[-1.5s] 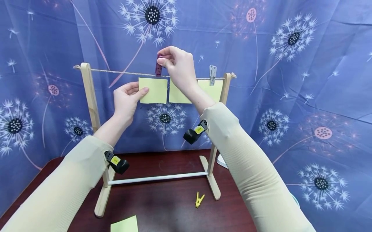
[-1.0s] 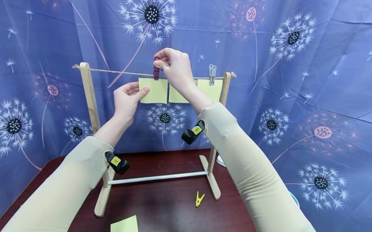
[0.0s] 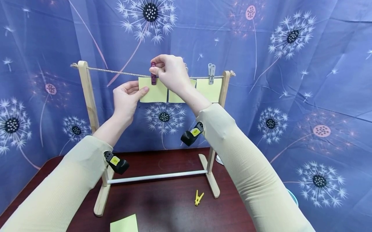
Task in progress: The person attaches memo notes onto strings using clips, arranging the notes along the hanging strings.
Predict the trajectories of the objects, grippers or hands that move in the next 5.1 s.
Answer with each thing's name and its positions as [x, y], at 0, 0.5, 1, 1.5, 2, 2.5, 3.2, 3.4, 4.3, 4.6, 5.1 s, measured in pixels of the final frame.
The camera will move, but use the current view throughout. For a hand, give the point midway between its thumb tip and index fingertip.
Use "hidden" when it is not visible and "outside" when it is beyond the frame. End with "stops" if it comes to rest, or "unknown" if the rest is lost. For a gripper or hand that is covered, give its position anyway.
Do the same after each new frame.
left hand: [148, 85] [148, 85] [148, 85] [146, 86] [143, 91] [141, 117] [138, 165] [138, 177] [126, 215] [122, 219] [119, 223]
right hand: [152, 66] [151, 67] [152, 64] [153, 64] [162, 64] [179, 91] [185, 137] [187, 146] [200, 177] [202, 188] [204, 194]

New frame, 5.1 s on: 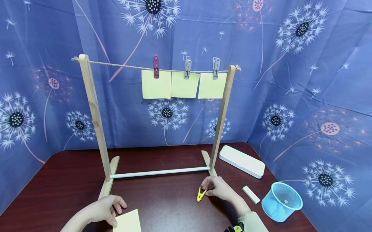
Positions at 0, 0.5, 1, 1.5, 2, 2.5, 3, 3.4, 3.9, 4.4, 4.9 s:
yellow clothespin: [201, 195] [197, 191] [195, 190] [195, 190] [194, 190] [194, 187] [194, 183] [194, 180] [190, 179] [183, 171] [170, 152]
yellow memo note: [127, 223] [130, 222] [136, 218] [136, 218] [138, 219] [138, 216] [138, 215] [138, 214] [137, 214] [136, 203] [134, 171]
left hand: [121, 218] [123, 216] [130, 208] [132, 213] [133, 215] [133, 215] [133, 213] [137, 208] [136, 207] [134, 196] [129, 168]
right hand: [206, 191] [204, 191] [202, 191] [200, 189] [200, 191] [199, 187] [197, 181] [197, 178] [194, 177] [186, 169] [172, 150]

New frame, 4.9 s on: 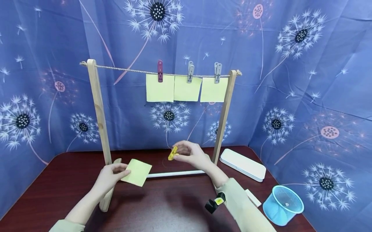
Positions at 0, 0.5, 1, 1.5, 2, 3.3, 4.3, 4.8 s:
yellow clothespin: [173, 153] [162, 125] [150, 98] [143, 75] [130, 55] [128, 64] [127, 66] [129, 68]
yellow memo note: [137, 173] [129, 141] [127, 110] [125, 95] [127, 87] [130, 88] stops
left hand: [132, 169] [122, 139] [119, 109] [116, 93] [118, 86] stops
right hand: [175, 152] [164, 122] [152, 96] [143, 71] [128, 48] [126, 57] stops

